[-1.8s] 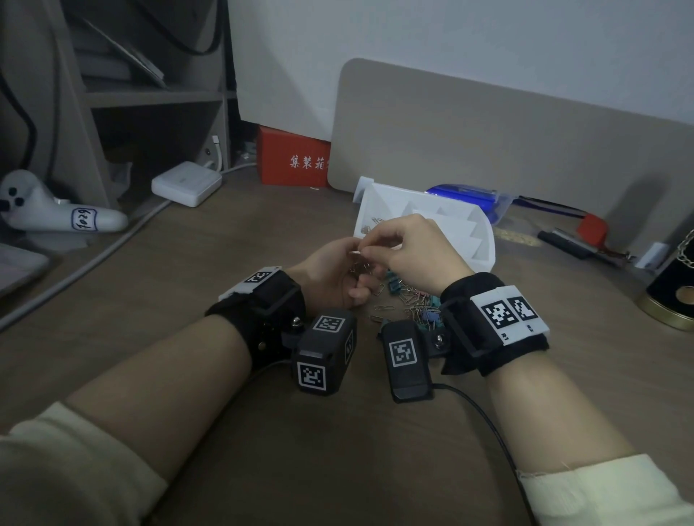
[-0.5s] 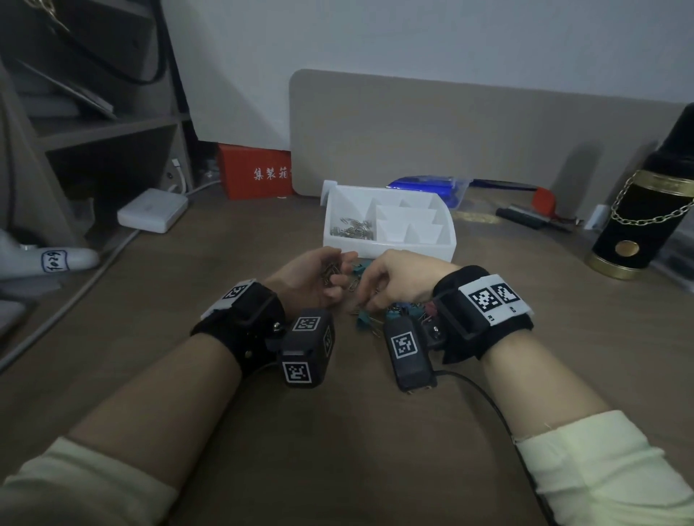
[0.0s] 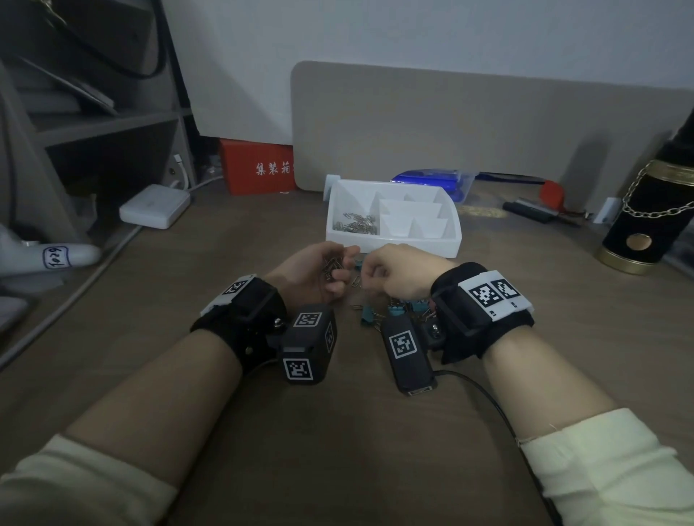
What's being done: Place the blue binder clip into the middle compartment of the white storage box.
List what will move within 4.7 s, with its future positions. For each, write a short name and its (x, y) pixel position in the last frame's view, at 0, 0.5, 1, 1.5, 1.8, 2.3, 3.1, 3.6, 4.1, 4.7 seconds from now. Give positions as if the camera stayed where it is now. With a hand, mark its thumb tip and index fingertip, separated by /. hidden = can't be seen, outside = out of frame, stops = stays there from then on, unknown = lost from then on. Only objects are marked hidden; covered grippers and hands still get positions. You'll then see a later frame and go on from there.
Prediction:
bunch of silver paper clips: (331, 268) (332, 267) (331, 265) (331, 264) (331, 264) (331, 264) (346, 274) (341, 269) stops
silver paper clip: hidden hidden hidden hidden (366, 292) (363, 286) (346, 264) hidden hidden hidden
left hand: (346, 250)/(355, 253) (347, 250)/(355, 252) (343, 249)/(353, 251) (344, 250)/(353, 251) (344, 249)/(354, 251) (343, 249)/(354, 251) (362, 258)/(363, 261) (359, 250)/(353, 259) stops
right hand: (371, 279)/(363, 288) (351, 310)/(352, 304) (358, 267)/(356, 273) (360, 296)/(362, 287) (362, 294)/(369, 292) (359, 282)/(369, 286) (344, 255)/(349, 259) (403, 259)/(397, 264) (403, 298)/(391, 281) (400, 297)/(389, 290)

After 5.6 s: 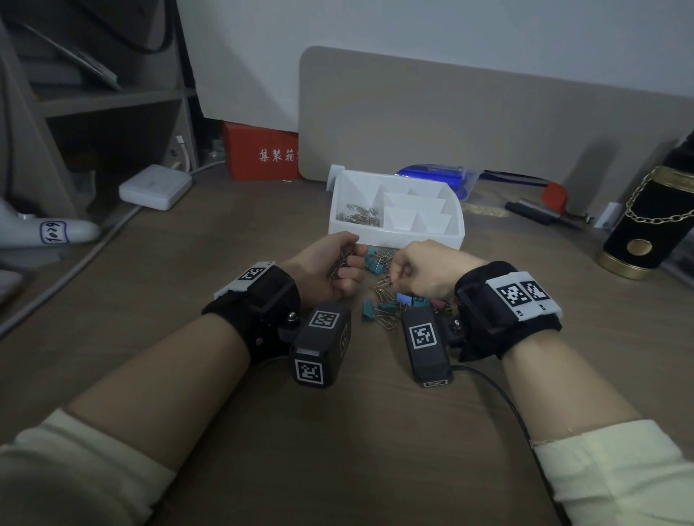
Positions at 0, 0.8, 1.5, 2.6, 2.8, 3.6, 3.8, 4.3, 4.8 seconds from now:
silver paper clip: (389, 283) (355, 256) hidden hidden hidden hidden hidden hidden hidden
silver paper clip: hidden hidden hidden (385, 283) (384, 264) (353, 252) hidden hidden hidden
left hand: (360, 240)/(360, 252) (371, 249)/(375, 254) (358, 238)/(351, 247) (359, 239)/(356, 250) (359, 239)/(361, 251) (373, 245)/(373, 256) (367, 250)/(367, 253) (366, 234)/(354, 249) (361, 238)/(373, 257)
right hand: (401, 278)/(394, 286) (359, 249)/(352, 246) (405, 277)/(374, 283) (398, 278)/(392, 287) (392, 264)/(387, 269) (357, 242)/(357, 246) (355, 253)/(352, 254) (365, 228)/(360, 235) (424, 296)/(414, 284)

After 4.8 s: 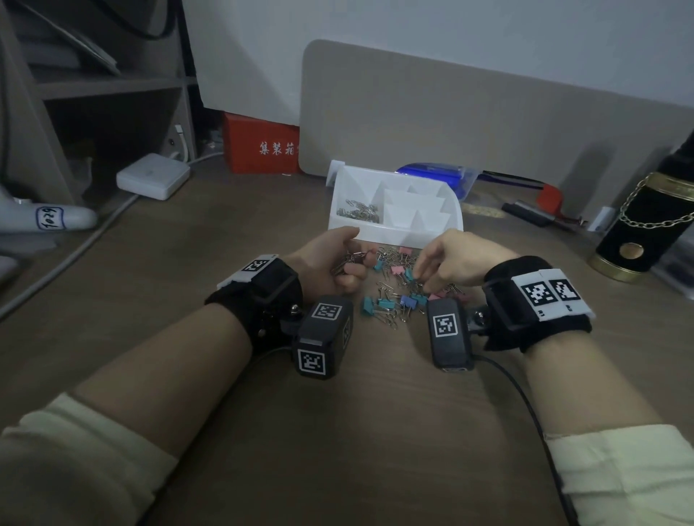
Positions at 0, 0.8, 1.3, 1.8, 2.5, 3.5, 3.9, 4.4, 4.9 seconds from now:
teal binder clip: (386, 304) (386, 304) (386, 304) (386, 304) (386, 304) (386, 304) (386, 304) (384, 303) (398, 280)
left hand: (362, 233)/(374, 252) (361, 238)/(373, 250) (365, 238)/(381, 255) (373, 240)/(372, 253) (369, 239)/(364, 248) (382, 243)/(388, 266) (379, 241)/(369, 254) (358, 219)/(351, 240) (360, 223)/(353, 242)
right hand: (423, 292)/(413, 280) (416, 278)/(406, 289) (396, 236)/(393, 241) (389, 229)/(381, 230) (407, 295)/(411, 291) (363, 239)/(369, 241) (361, 236)/(356, 243) (387, 303)/(390, 290) (406, 291)/(397, 279)

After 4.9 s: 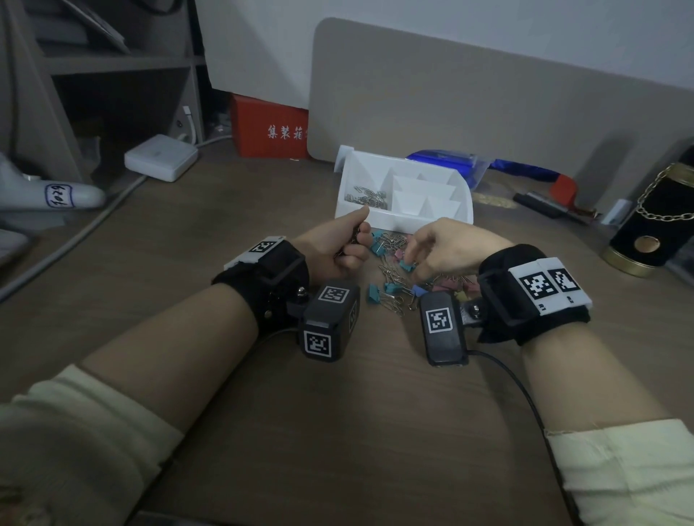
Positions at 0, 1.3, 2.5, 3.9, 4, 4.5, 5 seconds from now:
right hand: (413, 279)/(404, 266) (380, 281)/(380, 267) (390, 276)/(388, 270) (358, 271)/(373, 266) (357, 279)/(372, 269) (365, 278)/(375, 278) (378, 241)/(380, 251)

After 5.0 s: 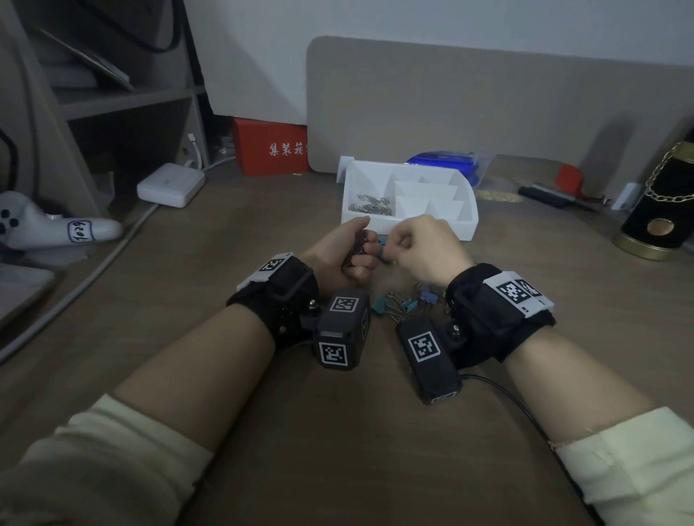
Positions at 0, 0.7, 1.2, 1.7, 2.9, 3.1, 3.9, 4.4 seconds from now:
right hand: (385, 248)/(388, 258) (371, 224)/(366, 229) (387, 283)/(392, 238) (405, 297)/(397, 288) (418, 276)/(402, 288) (420, 279)/(403, 289) (410, 291)/(403, 288) (420, 280)/(405, 293)

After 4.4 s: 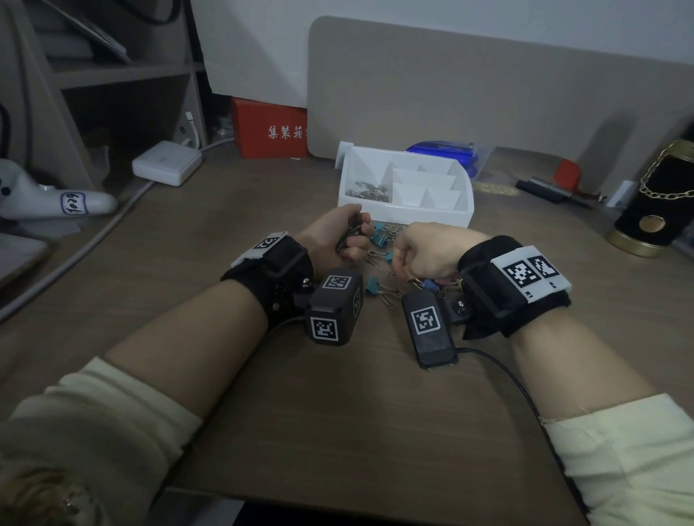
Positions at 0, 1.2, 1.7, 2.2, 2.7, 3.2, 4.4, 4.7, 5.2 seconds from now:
bunch of silver paper clips: (349, 231) (340, 221) (338, 222) (339, 224) (338, 224) (338, 224) (351, 231) (338, 221) (337, 224)
teal binder clip: (373, 285) (373, 285) (373, 285) (373, 285) (373, 285) (373, 285) (373, 285) (373, 285) (372, 233)
left hand: (364, 210)/(364, 219) (348, 208)/(348, 213) (347, 208)/(348, 213) (347, 208)/(347, 213) (348, 206)/(349, 214) (348, 207)/(349, 214) (372, 212)/(367, 221) (345, 210)/(339, 210) (348, 201)/(341, 212)
right hand: (413, 266)/(397, 277) (360, 242)/(376, 256) (363, 260)/(372, 265) (375, 248)/(381, 255) (379, 272)/(388, 273) (383, 271)/(383, 267) (365, 204)/(358, 212) (349, 274)/(359, 267) (363, 238)/(367, 226)

